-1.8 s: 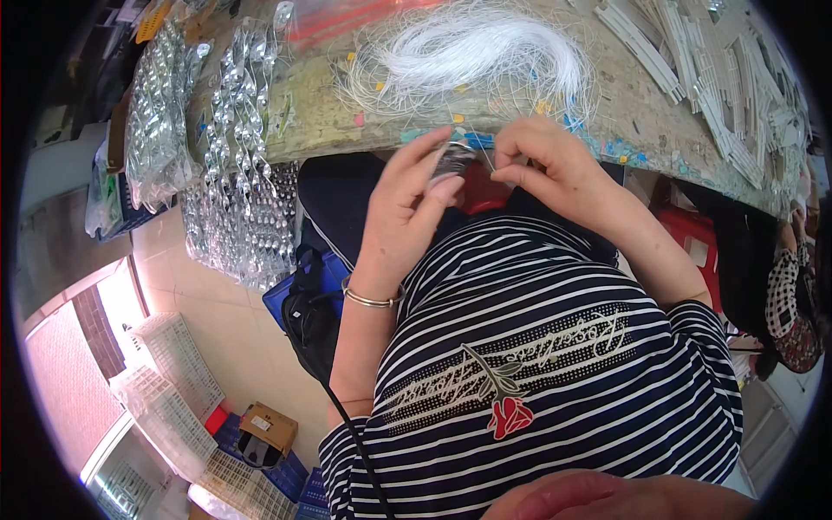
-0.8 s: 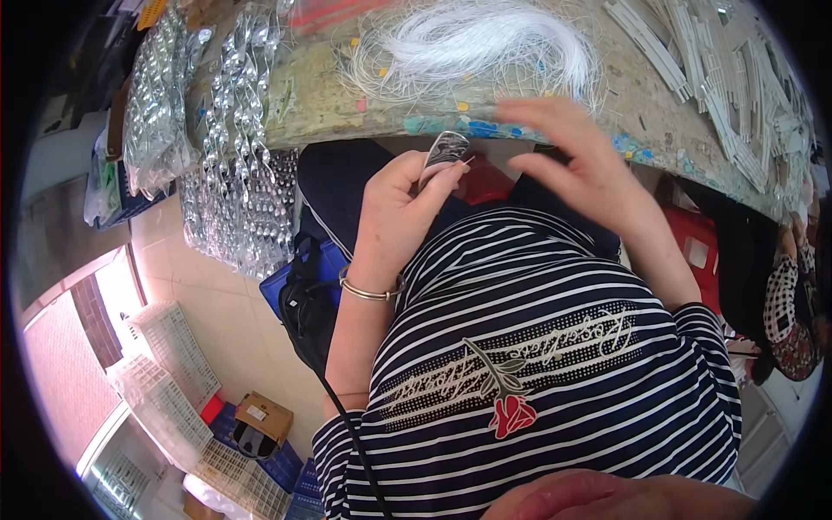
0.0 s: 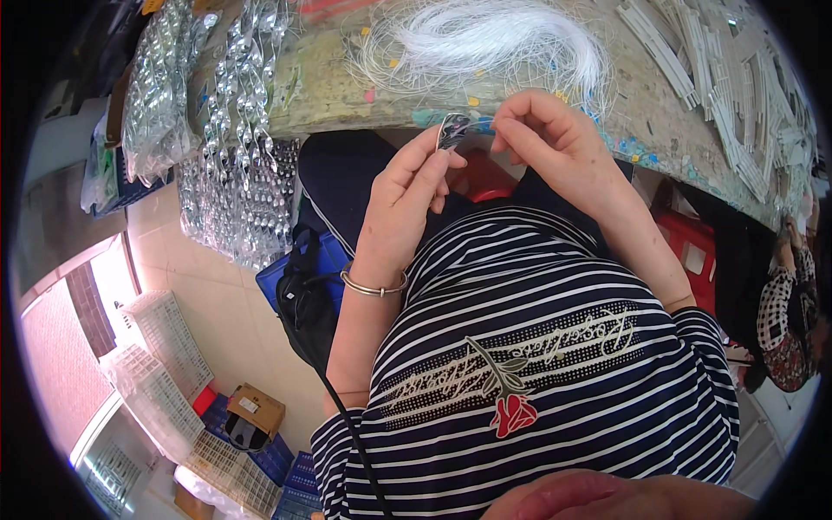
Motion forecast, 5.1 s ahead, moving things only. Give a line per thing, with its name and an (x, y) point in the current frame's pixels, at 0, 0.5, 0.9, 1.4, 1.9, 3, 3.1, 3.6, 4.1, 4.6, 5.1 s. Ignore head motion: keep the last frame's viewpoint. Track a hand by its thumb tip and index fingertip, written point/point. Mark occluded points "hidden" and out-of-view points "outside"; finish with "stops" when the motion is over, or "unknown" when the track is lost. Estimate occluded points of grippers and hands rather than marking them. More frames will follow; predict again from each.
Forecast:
silver spiral strip: (451, 133) (448, 136) (448, 137) (447, 137) (446, 137) (456, 151) (455, 162) (470, 164) (467, 170) (417, 176) (426, 189)
white string: (480, 122) (481, 121) (478, 120) (473, 124) (463, 139) (469, 135) (468, 137) (463, 145) (457, 154) (475, 163) (495, 132)
left hand: (442, 156)/(449, 128) (441, 158)/(450, 135) (443, 160)/(452, 143) (442, 162)/(452, 148) (443, 159)/(451, 142) (456, 179)/(454, 139) (458, 186)/(459, 147) (464, 176)/(470, 150) (458, 166)/(463, 156) (403, 168)/(413, 159) (442, 144)/(452, 131)
right hand: (504, 129)/(495, 130) (503, 125)/(498, 123) (502, 123)/(497, 121) (495, 131)/(496, 129) (486, 147)/(484, 142) (480, 143)/(479, 137) (474, 148)/(470, 140) (469, 141)/(460, 147) (466, 144)/(455, 149) (543, 160)/(542, 161) (541, 125)/(534, 124)

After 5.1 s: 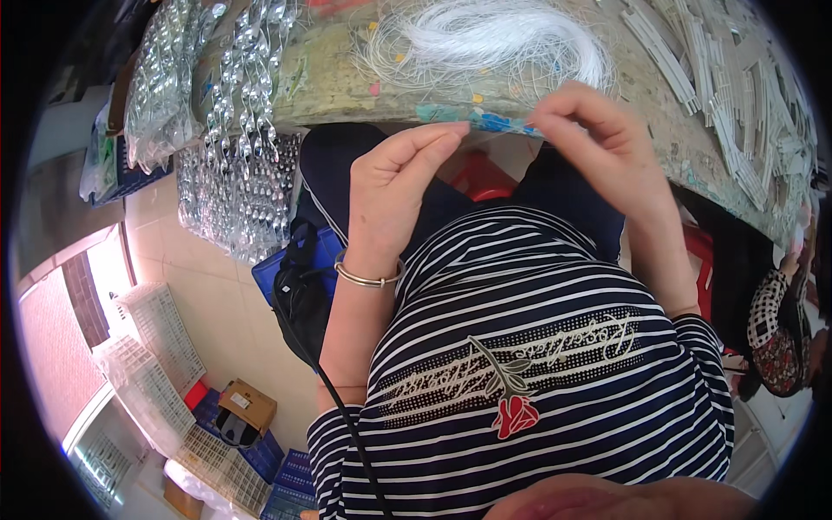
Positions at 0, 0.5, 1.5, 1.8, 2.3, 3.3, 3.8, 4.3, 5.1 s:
silver spiral strip: (427, 183) (436, 196) (348, 269) (346, 270) (353, 262) (351, 269) stops
white string: (499, 127) (493, 137) (482, 138) (483, 151) (486, 143) (503, 141) (480, 152) (479, 143) (475, 148)
left hand: (446, 138)/(456, 125) (455, 154)/(466, 152) (476, 157)/(488, 152) (481, 163)/(491, 162) (473, 155)/(481, 152) (463, 156)/(465, 151) (470, 155)/(477, 150) (473, 157)/(477, 150) (469, 163)/(471, 157)
right hand: (545, 121)/(538, 121) (527, 121)/(527, 119) (507, 125)/(490, 131) (492, 144)/(483, 148) (498, 134)/(491, 137) (543, 115)/(532, 138) (495, 166)/(495, 161) (501, 147)/(504, 143) (499, 142)/(492, 136)

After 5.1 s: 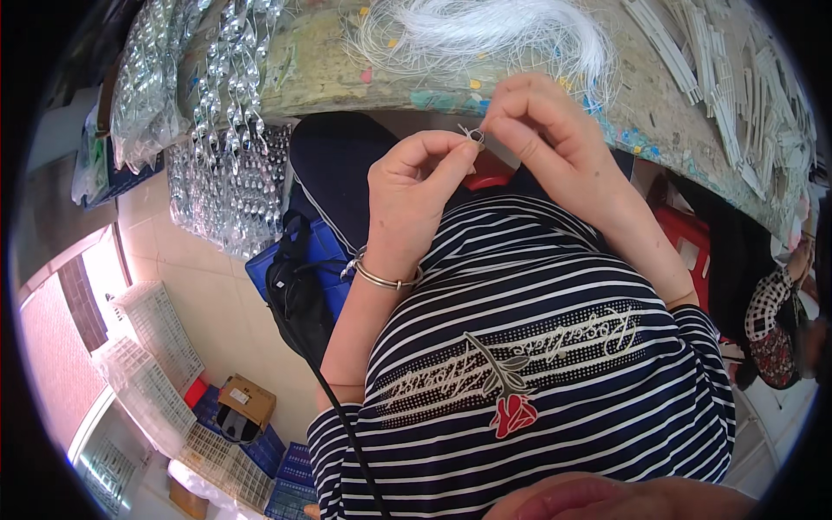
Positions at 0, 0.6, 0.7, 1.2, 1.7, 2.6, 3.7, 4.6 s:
silver spiral strip: (352, 265) (362, 248) (362, 248) (350, 266) (350, 271) (338, 274) (442, 172) (211, 48)
white string: (474, 135) (471, 133) (471, 133) (471, 133) (472, 139) (495, 138) (513, 120) hidden
left hand: (468, 151)/(471, 145) (471, 151)/(471, 143) (470, 151)/(468, 144) (470, 148)/(471, 139) (472, 152)/(473, 144) (461, 169)/(464, 159) (436, 205)/(441, 177) (223, 88)/(203, 71)
right hand: (501, 129)/(493, 123) (494, 142)/(494, 131) (492, 140)/(493, 132) (489, 136)/(480, 133) (486, 137)/(481, 136) (538, 78)/(530, 89) (583, 60)/(569, 69) (563, 61)/(555, 66)

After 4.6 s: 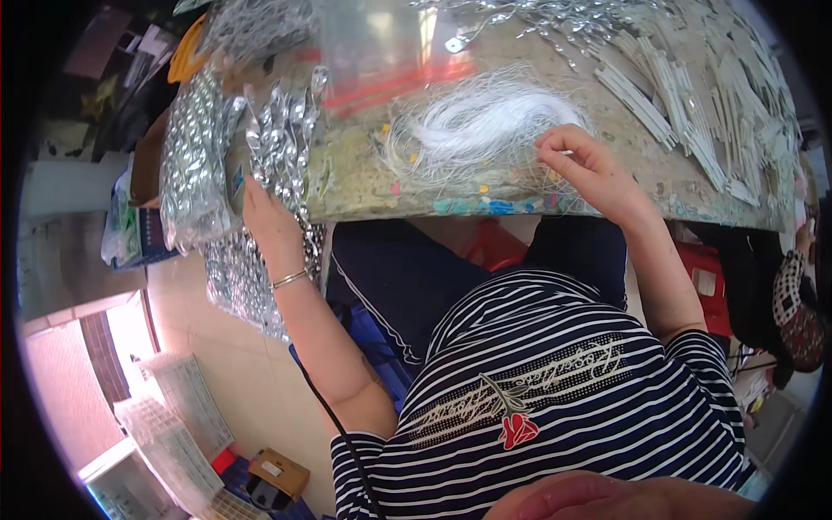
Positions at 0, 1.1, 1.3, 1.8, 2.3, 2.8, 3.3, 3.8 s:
silver spiral strip: hidden (574, 82) (573, 89) (555, 38) (569, 23) outside (531, 16) (410, 174)
silver spiral strip: (487, 22) (559, 56) (558, 66) (512, 48) (514, 41) (468, 23) stops
left hand: (270, 192)/(250, 174) (448, 237)/(451, 215) (463, 233)/(467, 212) (456, 251)/(462, 233) (461, 247)/(468, 232) (443, 256)/(448, 241) (450, 253)/(455, 236) (409, 205)/(388, 165)
right hand: (549, 156)/(544, 160) (620, 129)/(597, 130) (619, 137)/(595, 136) (607, 88)/(591, 87) (633, 50)/(613, 52) outside/(579, 11) (593, 56)/(566, 54) (503, 255)/(487, 249)

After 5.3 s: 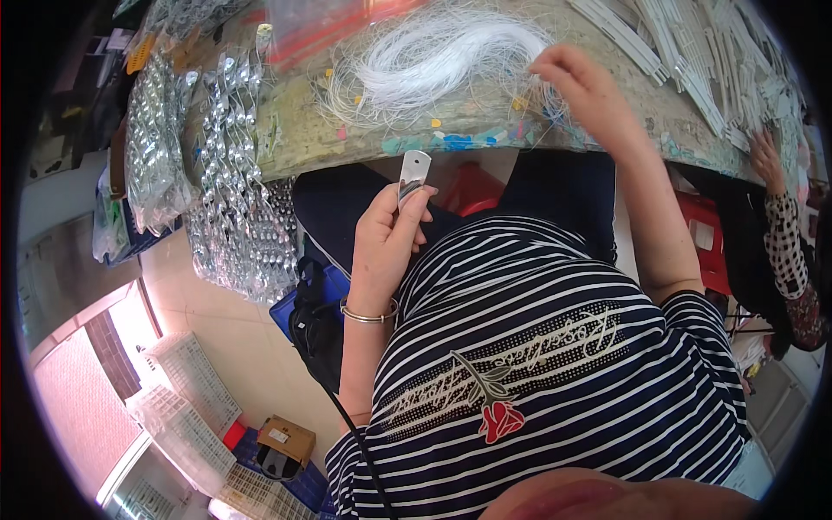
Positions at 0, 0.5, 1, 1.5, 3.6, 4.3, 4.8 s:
silver spiral strip: (411, 182) (423, 181) (426, 181) (424, 181) (413, 173) (426, 163) (422, 163)
white string: hidden (587, 55) (597, 72) (632, 41) (450, 179) (451, 147) (448, 156)
left hand: (422, 195)/(431, 194) (431, 195)/(438, 193) (434, 196)/(439, 192) (435, 195)/(441, 191) (429, 190)/(437, 182) (421, 189)/(428, 162) unknown
right hand: (545, 71)/(545, 73) (625, 51)/(620, 46) (637, 66)/(632, 58) (686, 27)/(677, 21) (473, 180)/(470, 187) (475, 152)/(467, 160) (482, 162)/(472, 167)

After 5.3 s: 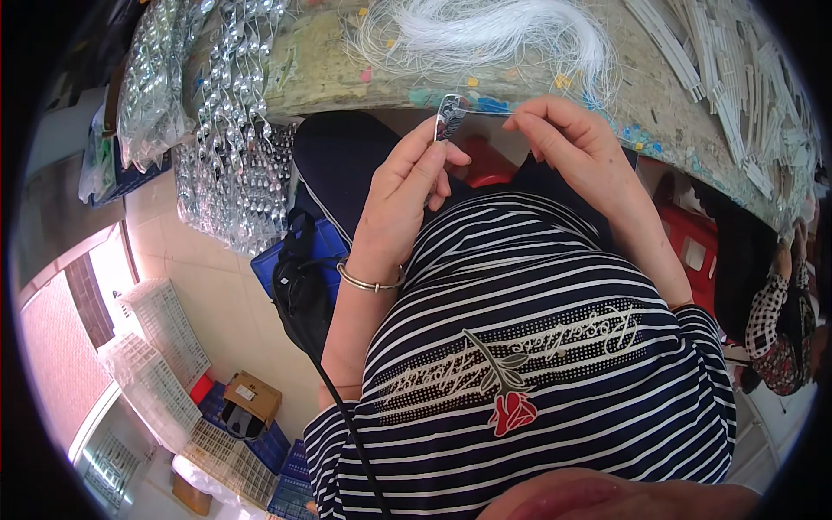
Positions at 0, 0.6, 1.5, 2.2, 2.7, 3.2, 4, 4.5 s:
silver spiral strip: (449, 120) (468, 131) (481, 156) (441, 173) (425, 192) (353, 257) stops
white string: (486, 113) (482, 118) (490, 137) (462, 159) (467, 156) (485, 134) (495, 134) (491, 149)
left hand: (439, 148)/(448, 118) (459, 157)/(465, 122) (463, 180)/(478, 146) (442, 152)/(446, 144) (429, 162)/(437, 155) (475, 147)/(483, 141) (481, 166)/(488, 160) (482, 170)/(485, 165)
right hand: (523, 125)/(510, 129) (502, 127)/(492, 131) (488, 114)/(479, 126) (492, 143)/(483, 142) (618, 99)/(607, 97) (508, 131)/(505, 126) (519, 113)/(507, 114) (505, 134)/(496, 129)

